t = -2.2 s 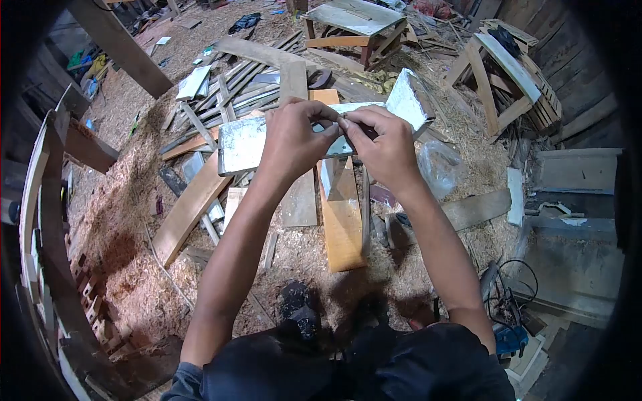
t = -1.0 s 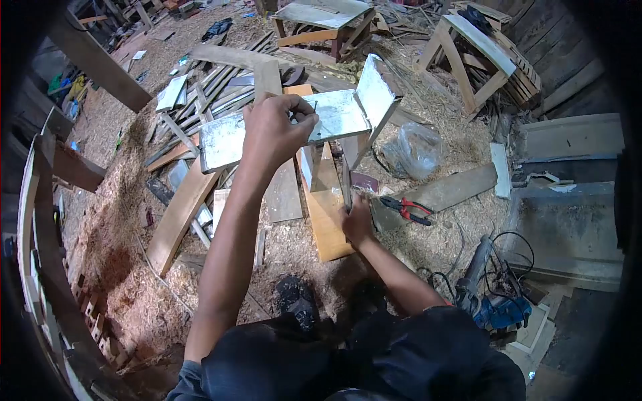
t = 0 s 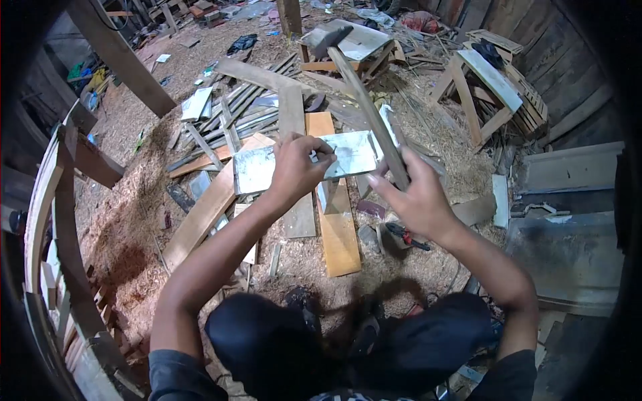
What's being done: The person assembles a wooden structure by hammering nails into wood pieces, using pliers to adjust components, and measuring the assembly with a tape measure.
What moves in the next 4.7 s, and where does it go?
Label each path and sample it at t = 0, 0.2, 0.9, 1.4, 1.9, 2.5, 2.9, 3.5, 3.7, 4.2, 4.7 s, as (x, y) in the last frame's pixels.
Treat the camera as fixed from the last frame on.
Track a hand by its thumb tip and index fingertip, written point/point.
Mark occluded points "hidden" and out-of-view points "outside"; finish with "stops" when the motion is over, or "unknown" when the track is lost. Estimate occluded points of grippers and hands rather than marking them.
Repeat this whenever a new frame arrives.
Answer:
wooden-handled hammer: (363, 98) (344, 96) (334, 96) (325, 101) (320, 102) (356, 168) (360, 179) stops
small metal nail: (334, 152) (335, 159) (318, 142) (321, 144) (325, 150) (335, 155) stops
left hand: (330, 158)/(327, 156) (329, 159)/(328, 156) (315, 157)/(315, 140) (317, 158)/(317, 145) (325, 157)/(321, 151) (334, 160)/(328, 156) (330, 159)/(325, 156) (335, 160)/(327, 156) (335, 160)/(329, 157) (332, 159)/(325, 157) (330, 160)/(324, 158)
right hand: (375, 177)/(380, 167) (342, 157)/(353, 145) (335, 147)/(339, 146) (329, 148)/(334, 147) (329, 149)/(334, 144) (375, 229)/(380, 194) (387, 243)/(390, 203) unknown

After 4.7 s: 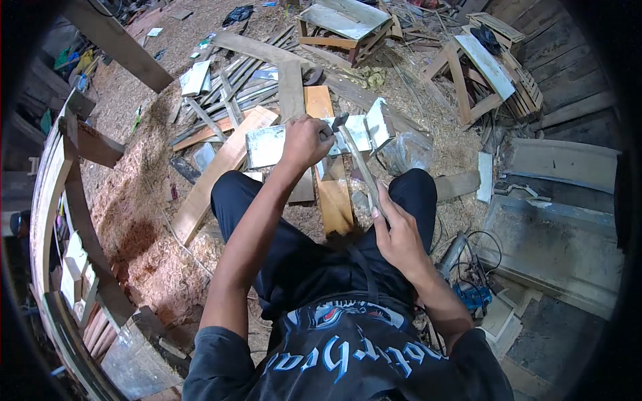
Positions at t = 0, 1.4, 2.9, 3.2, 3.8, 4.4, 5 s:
left hand: (332, 139)/(326, 137) (332, 152)/(323, 118) (329, 162)/(318, 116) stops

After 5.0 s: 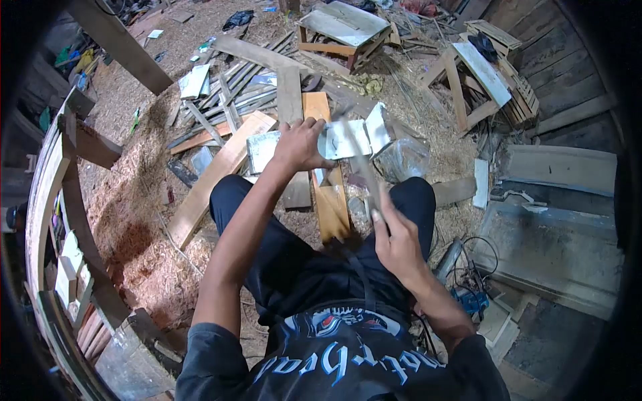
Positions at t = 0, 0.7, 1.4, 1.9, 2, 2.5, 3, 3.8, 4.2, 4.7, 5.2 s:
white wooden assembly: (321, 143) (322, 142) (325, 141) (326, 142) (326, 141) (324, 142) (323, 141) (318, 107) (331, 144) (330, 136) (337, 139)
wooden-handled hammer: (362, 162) (354, 156) (343, 184) (331, 199) (361, 171) (390, 144) (388, 144) (372, 135) (347, 172) (353, 171) (353, 171)
red and black pliers: hidden hidden hidden hidden hidden hidden hidden (395, 204) (395, 204) (408, 207) (423, 215)
left hand: (331, 167)/(320, 126) (330, 172)/(321, 122) (295, 170)/(297, 128) (294, 170)/(298, 125) (295, 170)/(298, 125) (310, 170)/(293, 127) (308, 168)/(293, 128) (301, 140)/(273, 116) (309, 165)/(299, 159) (327, 172)/(320, 169) (326, 170)/(322, 166)
right hand: (379, 215)/(383, 184) (374, 210)/(380, 181) (363, 225)/(365, 205) (364, 222)/(365, 203) (377, 211)/(380, 191) (399, 193)/(402, 171) (397, 197)/(398, 175) (358, 156)/(361, 153) (335, 181)/(338, 172) (384, 205)/(396, 192) (407, 208)/(417, 211)

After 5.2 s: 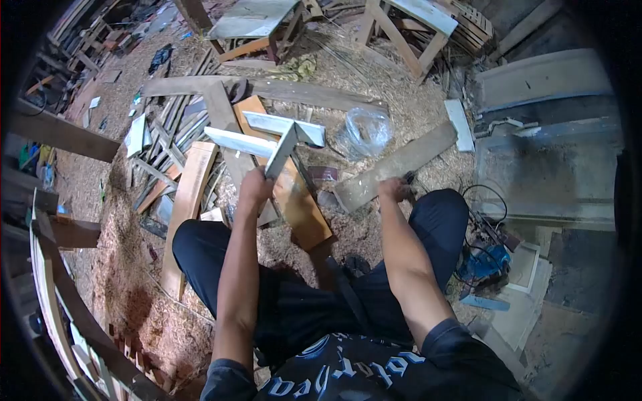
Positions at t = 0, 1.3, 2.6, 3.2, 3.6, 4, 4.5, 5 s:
white wooden assembly: (273, 140) (240, 140) (245, 147) (255, 161) (256, 169) (264, 170) (264, 172) (265, 162)
red and black pliers: (401, 185) (313, 185) (268, 132) (291, 162) (294, 166) (301, 178) (292, 179) (300, 169)
small metal nail: hidden (242, 133) (238, 130) (263, 141) (266, 141) (279, 144) (265, 147) (275, 137)
left hand: (273, 177)/(269, 174) (232, 162)/(235, 165) (236, 163)/(241, 169) (251, 192)/(254, 187) (250, 197)/(248, 196) (255, 199)/(252, 198) (246, 210)/(244, 199) (254, 198)/(253, 191)
right hand: (384, 182)/(397, 180) (329, 176)/(332, 173) (283, 149)/(290, 136) (306, 177)/(309, 158) (308, 194)/(302, 185) (310, 210)/(304, 195) (315, 207)/(301, 197) (295, 168)/(298, 183)

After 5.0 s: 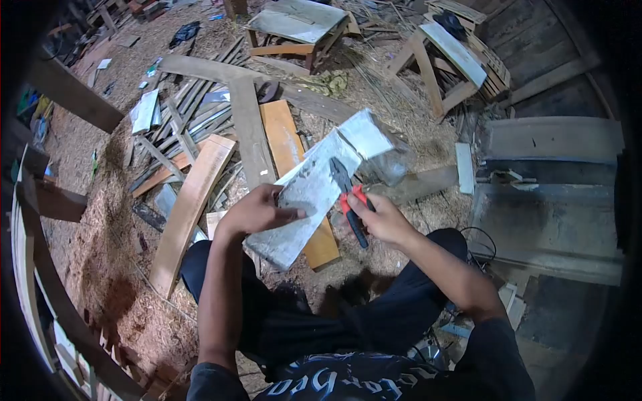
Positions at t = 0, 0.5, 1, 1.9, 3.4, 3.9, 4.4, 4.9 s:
white wooden assembly: (316, 183) (302, 186) (283, 154) (322, 117) (353, 131) (345, 127) (318, 122) (324, 154)
red and black pliers: (349, 196) (348, 219) (356, 183) (349, 218) stops
small metal nail: hidden hidden hidden hidden hidden (382, 160) (376, 130) (327, 153)
left hand: (302, 218)/(296, 209) (282, 219)/(277, 212) (269, 177)/(263, 180) (330, 98)/(335, 102) (355, 147)/(356, 135) (337, 153)/(332, 147) (299, 155)/(300, 145) (301, 160)/(311, 151)
right hand: (349, 197)/(343, 210) (356, 243)/(350, 250) (355, 188)/(350, 191) (379, 160)/(380, 155) (373, 161)/(375, 160) (381, 160)/(384, 161) (375, 128)/(370, 128) (330, 153)/(333, 151)

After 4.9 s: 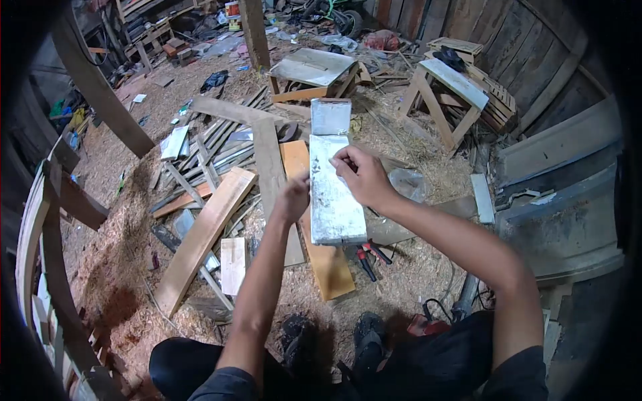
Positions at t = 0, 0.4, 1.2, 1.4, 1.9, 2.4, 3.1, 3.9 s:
wooden-handled hammer: hidden hidden hidden hidden hidden hidden (351, 221) (369, 181)
small metal nail: (332, 161) (343, 150) (323, 139) (322, 139) (322, 139) (321, 147) (327, 150) (327, 148)
left hand: (311, 177)/(321, 171) (322, 158)/(327, 159) (307, 153)/(314, 157) (307, 153)/(313, 158) (306, 152)/(315, 156) (318, 156)/(309, 146) (328, 149)/(320, 147) (325, 153)/(319, 148)
right hand: (335, 160)/(338, 161) (345, 152)/(345, 154) (327, 141)/(325, 137) (326, 141)/(324, 138) (325, 142)/(324, 137) (324, 145)/(322, 142) (344, 211)/(343, 213) (374, 196)/(373, 201)

